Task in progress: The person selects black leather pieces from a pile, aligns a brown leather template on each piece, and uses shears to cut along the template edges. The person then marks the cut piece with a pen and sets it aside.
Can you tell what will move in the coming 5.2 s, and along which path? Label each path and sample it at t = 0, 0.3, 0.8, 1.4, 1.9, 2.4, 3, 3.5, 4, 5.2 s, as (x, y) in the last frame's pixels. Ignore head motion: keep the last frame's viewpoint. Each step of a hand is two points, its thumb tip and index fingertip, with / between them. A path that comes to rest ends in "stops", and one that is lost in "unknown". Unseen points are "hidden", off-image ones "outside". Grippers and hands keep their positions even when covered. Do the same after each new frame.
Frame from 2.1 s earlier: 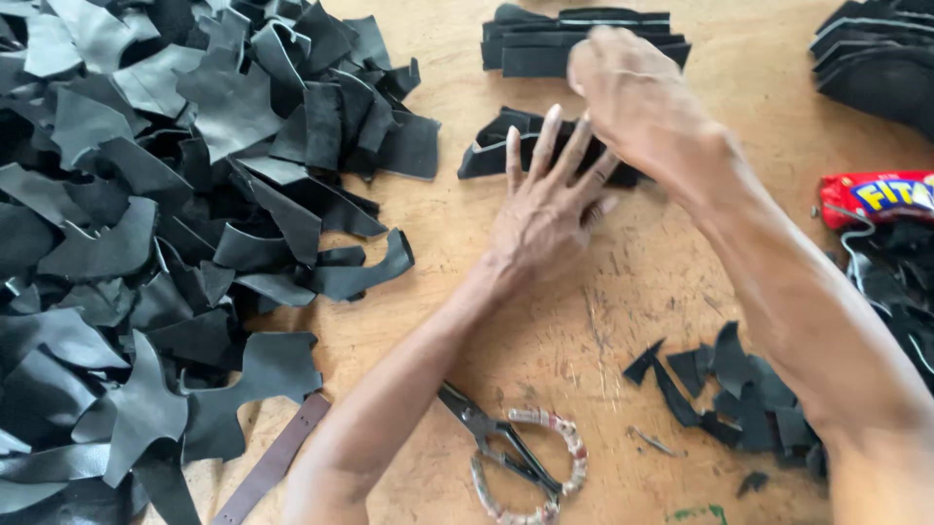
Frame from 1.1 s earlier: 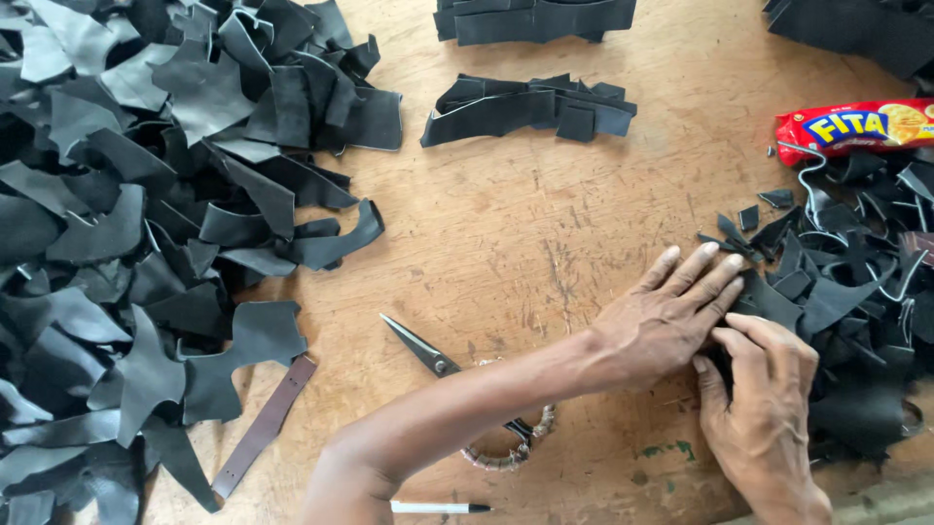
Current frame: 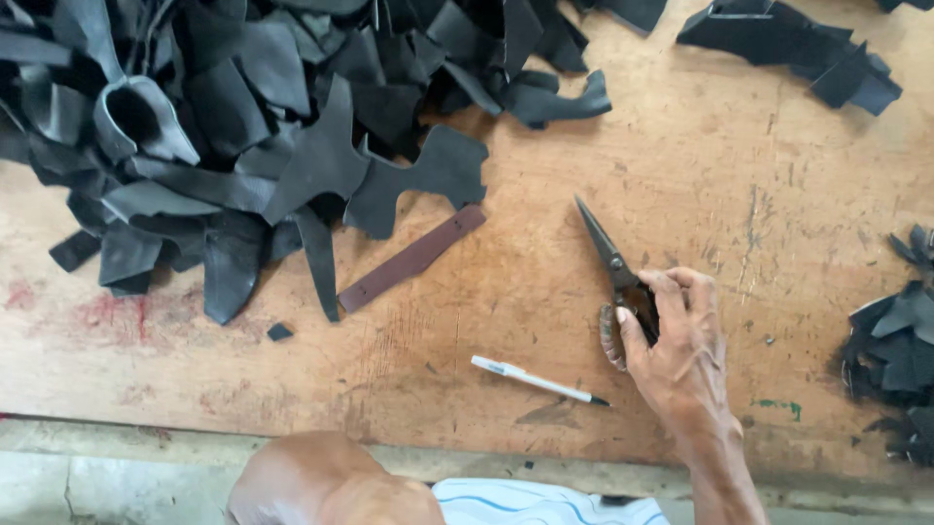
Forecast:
brown leather template: (412, 258) (412, 258) (463, 276) (448, 267) (460, 273) (466, 267) (489, 217) (406, 258) (405, 208) (450, 203)
shears with wrapped handles: (625, 283) (656, 308) (647, 316) stops
wavy black leather piece: (416, 178) (416, 178) (416, 178) (416, 178) (434, 214) (433, 217) (449, 235) (416, 246) stops
broad black leather piece: hidden hidden hidden hidden hidden hidden hidden hidden (152, 186) (312, 59)
left hand: outside (444, 348)/(441, 318) (420, 260)/(403, 235) (395, 229)/(367, 155) (411, 230)/(372, 144) (381, 190)/(348, 141) (404, 208)/(385, 166) (291, 108)/(279, 40) (118, 202)/(91, 192) (375, 233)/(345, 197)
right hand: (624, 314)/(646, 272) (657, 335)/(679, 301) (508, 291)/(488, 258) (486, 278)/(486, 253) (497, 279)/(491, 262) (503, 275)/(496, 254) (538, 237)/(539, 223) (462, 267)/(471, 246) (468, 240)/(484, 221) (525, 221)/(526, 178)

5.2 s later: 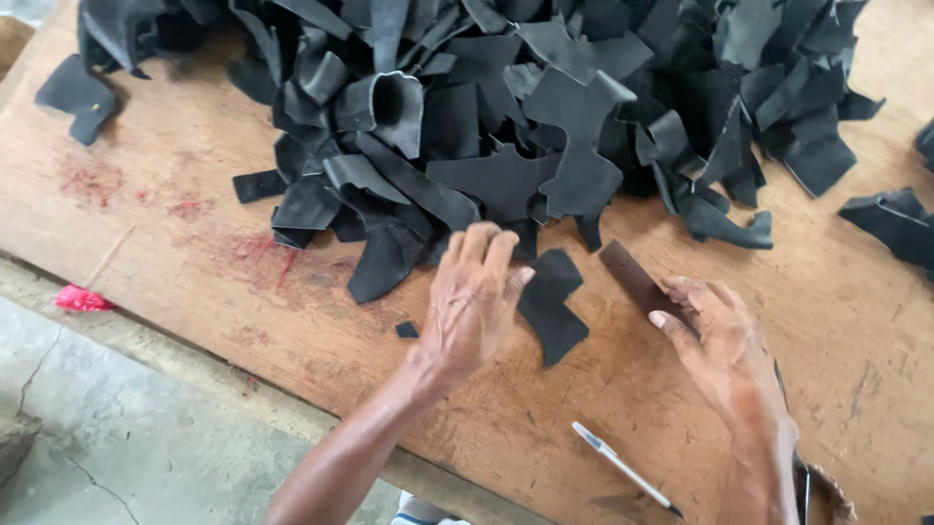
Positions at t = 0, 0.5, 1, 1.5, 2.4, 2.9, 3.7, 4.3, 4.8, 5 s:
brown leather template: (639, 284) (578, 283) stops
three-pointed black leather piece: (496, 181) (496, 181) (495, 153) hidden hidden hidden hidden hidden hidden hidden
curved black leather piece: hidden hidden hidden hidden hidden (439, 130) (438, 127) (393, 149) (537, 210) (535, 189)
handful of black leather pieces: hidden hidden hidden hidden (565, 96) (572, 63) (560, 104) hidden hidden hidden
left hand: (527, 275)/(515, 233) (490, 258)/(481, 217) (469, 263)/(466, 217) (476, 256)/(447, 195) (472, 244)/(454, 201) (475, 248)/(469, 211) (438, 151)/(409, 127) (321, 128)/(331, 122) (445, 147)/(425, 107) (448, 146)/(439, 99)
right hand: (658, 315)/(671, 277) (508, 165)/(518, 130) (523, 130)/(521, 120) (421, 143)/(398, 28) (580, 65)/(536, 66) (582, 37)/outside (567, 112)/(577, 99) (527, 137)/(512, 117) (561, 211)/(541, 185) (564, 202)/(542, 172)

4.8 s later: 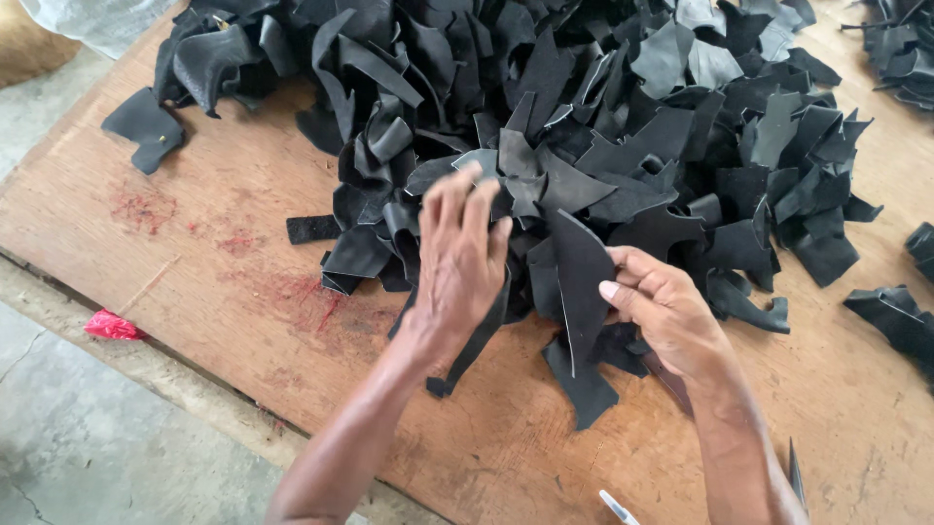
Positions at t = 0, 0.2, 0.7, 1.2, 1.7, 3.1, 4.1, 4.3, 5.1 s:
curved black leather piece: (581, 284) (583, 265) (645, 223) hidden hidden hidden hidden hidden hidden
left hand: (504, 220)/(491, 183) (501, 216)/(498, 174) (475, 246)/(491, 202) (437, 214)/(429, 194) (479, 255)/(494, 250) (411, 216)/(360, 144) (539, 364)/(591, 315) (549, 358)/(604, 324) (560, 241)/(562, 218)
right hand: (604, 287)/(584, 260) (610, 280)/(589, 250) (666, 233)/(652, 220) (522, 215)/(532, 160) (526, 259)/(521, 216) (381, 189)/(387, 126) (570, 291)/(587, 233) (587, 230)/(588, 219) (621, 291)/(623, 281)

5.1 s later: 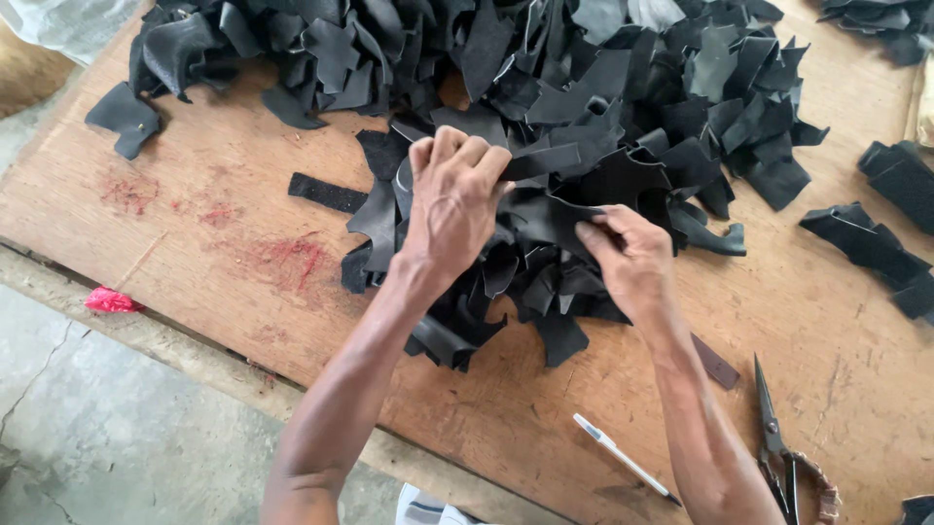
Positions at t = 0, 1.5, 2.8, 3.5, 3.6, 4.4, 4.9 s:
brown leather template: (712, 360) (712, 360) (712, 360) (712, 360) (712, 360) (696, 344) (769, 324)
spiky black leather piece with long tail: (552, 216) (685, 384) (673, 369) (628, 376) (617, 386) (655, 383) (602, 368)
left hand: (511, 180)/(509, 156) (636, 374)/(676, 356) (666, 400)/(708, 351) (595, 369)/(654, 348) (598, 372)/(652, 362) (628, 377)/(641, 376) (650, 456)/(655, 389)
right hand: (580, 228)/(582, 219) (685, 418)/(693, 393) (661, 418)/(698, 370) (675, 414)/(687, 387) (695, 397)/(720, 366) (698, 382)/(723, 357) (765, 380)/(783, 373)

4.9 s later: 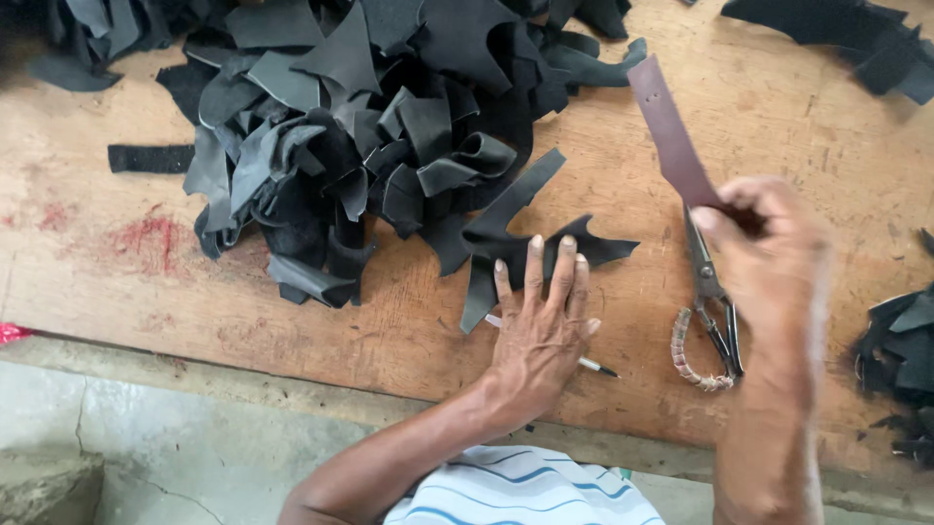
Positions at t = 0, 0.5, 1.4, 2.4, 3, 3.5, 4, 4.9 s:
brown leather template: (679, 146) (530, 273) (502, 259) (591, 240) (538, 270) (532, 262) (591, 192) (674, 216)
spiky black leather piece with long tail: (525, 251) (505, 247) (513, 248) (596, 247) (571, 260) (569, 286) (557, 278) (559, 274)
left hand: (592, 326)/(583, 257) (602, 332)/(590, 264) (570, 337)/(553, 272) (586, 213)/(567, 218) (506, 265)/(516, 274) (514, 301)/(502, 276) (526, 365)/(581, 319) (596, 358)/(620, 303)
right hand: (697, 213)/(715, 200) (589, 255)/(577, 240) (597, 281)/(564, 272) (559, 277)/(611, 213) (644, 277)/(671, 243) (570, 290)/(576, 269) (629, 233)/(626, 229) (718, 268)/(711, 261)

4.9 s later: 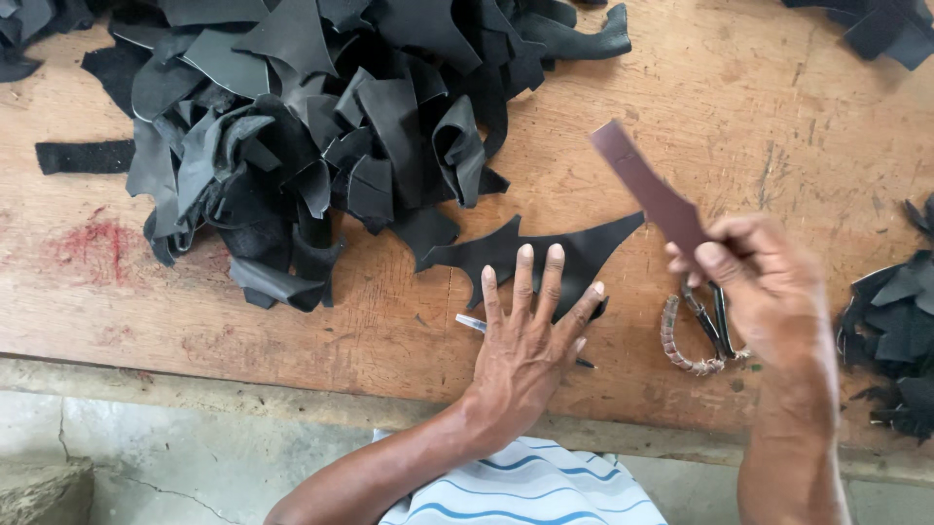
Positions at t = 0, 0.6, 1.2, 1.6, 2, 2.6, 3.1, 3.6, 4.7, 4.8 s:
brown leather template: (657, 197) (554, 232) (608, 181) (616, 231) (643, 187) (624, 151) stops
shears with wrapped handles: (703, 303) (703, 303) (703, 303) (703, 303) (703, 303) (703, 303) (703, 303) (703, 303) (781, 256) (806, 273)
white ballpoint pen: (474, 324) (474, 324) (474, 324) (474, 324) (474, 324) (581, 332) (582, 348) stops
spiky black leather piece with long tail: (540, 260) (534, 261) (543, 256) (567, 294) (565, 247) (496, 249) (477, 236) (476, 235) (547, 258) (551, 268)
left hand: (581, 344)/(603, 287) (585, 365)/(611, 306) (597, 367)/(611, 299) (551, 279)/(596, 228) (541, 216)/(531, 224) (483, 269)/(496, 259) (516, 360)/(530, 339) (545, 286)/(561, 238) (572, 287)/(598, 209) (559, 271)/(580, 215)
right hand: (702, 248)/(695, 241) (619, 232)/(612, 220) (679, 203)/(669, 198) (677, 288)/(655, 287) (688, 270)/(712, 245) (583, 342)/(590, 323) (549, 289)/(550, 251) (552, 270)/(577, 241) (718, 252)/(745, 230) (686, 254)/(707, 236)

